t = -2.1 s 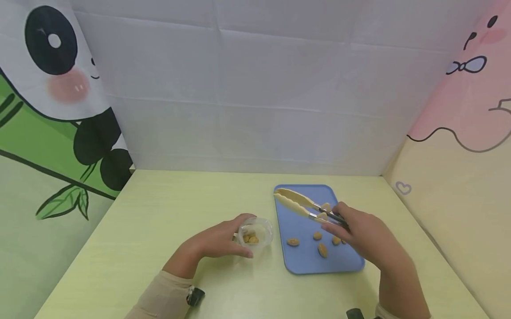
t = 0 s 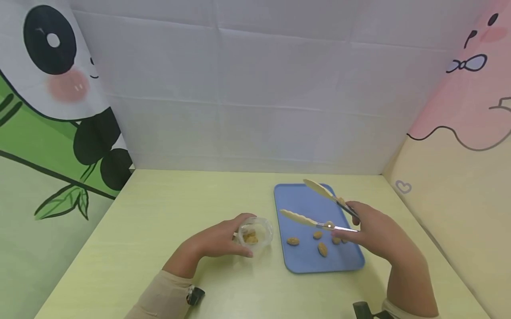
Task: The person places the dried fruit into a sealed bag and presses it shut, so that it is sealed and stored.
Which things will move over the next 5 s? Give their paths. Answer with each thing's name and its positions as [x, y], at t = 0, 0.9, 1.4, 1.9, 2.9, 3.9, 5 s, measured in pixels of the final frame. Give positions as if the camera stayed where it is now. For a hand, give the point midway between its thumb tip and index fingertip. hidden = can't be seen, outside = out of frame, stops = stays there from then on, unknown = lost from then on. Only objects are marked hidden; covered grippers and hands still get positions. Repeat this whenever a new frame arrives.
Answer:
yellow-tipped metal tongs: [328, 212] [327, 241] [323, 244] [323, 237] [326, 210] [300, 219] [308, 215]
brown almond: [293, 241] [293, 241] [293, 239] [294, 231] [290, 195] [261, 206] [261, 234]
right hand: [330, 226] [333, 248] [330, 250] [331, 245] [335, 226] [313, 234] [317, 228]

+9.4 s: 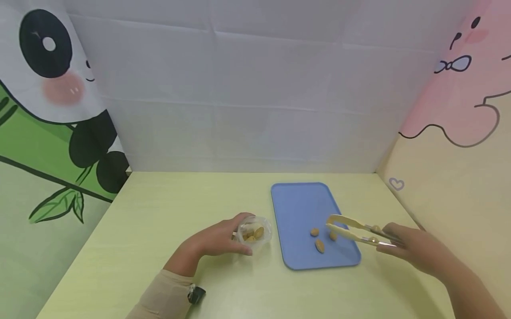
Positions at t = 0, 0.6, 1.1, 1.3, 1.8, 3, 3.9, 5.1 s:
yellow-tipped metal tongs: [365, 233] [348, 230] [329, 230] [321, 231] [302, 227] [329, 228] [361, 239] [367, 247]
brown almond: [331, 221] [311, 216] [291, 216] [283, 219] [261, 217] hidden hidden hidden
right hand: [374, 243] [355, 243] [339, 243] [332, 243] [313, 238] [335, 239] [368, 251] [376, 259]

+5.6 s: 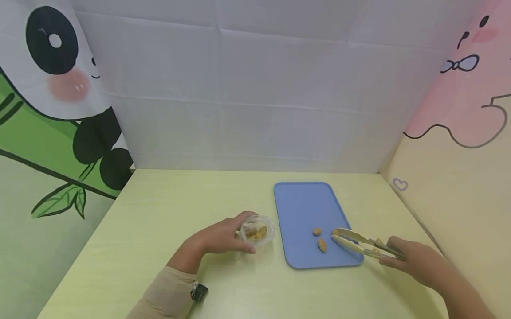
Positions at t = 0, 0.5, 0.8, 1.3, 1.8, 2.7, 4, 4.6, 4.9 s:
yellow-tipped metal tongs: [368, 246] [368, 243] [367, 241] [363, 235] [345, 228] [307, 224] [329, 229] [346, 238] [353, 243]
brown almond: [335, 233] [335, 229] [333, 225] [326, 217] [307, 211] [268, 212] hidden hidden hidden
right hand: [377, 258] [380, 257] [379, 255] [374, 250] [356, 242] [319, 236] [337, 244] [353, 251] [358, 255]

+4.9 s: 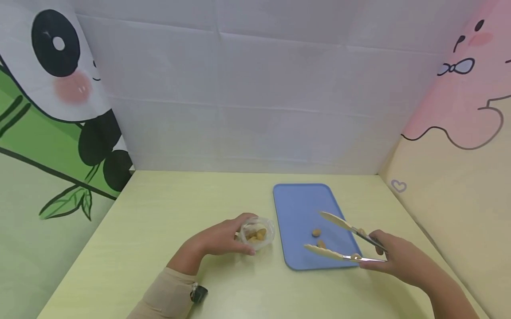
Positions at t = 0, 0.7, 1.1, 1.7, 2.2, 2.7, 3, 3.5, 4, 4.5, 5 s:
yellow-tipped metal tongs: [352, 243] [356, 254] [354, 254] [354, 254] [352, 248] [347, 234] [342, 227] [323, 219] [303, 219] [291, 224] [298, 227]
long brown almond: [321, 245] [321, 245] [321, 245] [321, 244] [318, 236] [314, 222] [307, 214] [288, 208] [267, 210] hidden hidden
right hand: [357, 255] [361, 265] [360, 264] [361, 264] [361, 259] [356, 247] [348, 239] [332, 231] [313, 230] [300, 234] [308, 238]

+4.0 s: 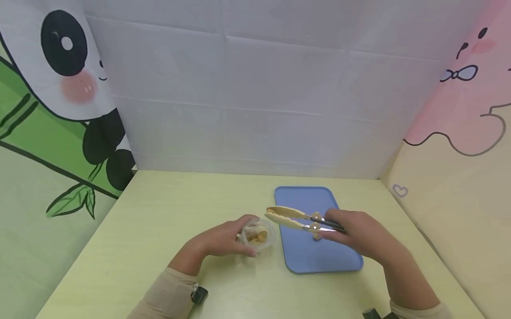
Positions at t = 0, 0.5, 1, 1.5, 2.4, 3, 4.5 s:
yellow-tipped metal tongs: [306, 222] [294, 227] [301, 229] [315, 232] [340, 244] [346, 249] [333, 230]
small brown almond: [317, 237] [317, 237] [317, 237] [317, 237] [317, 237] [317, 237] [300, 217]
right hand: [317, 233] [303, 236] [311, 240] [323, 243] [347, 254] [350, 257] [340, 241]

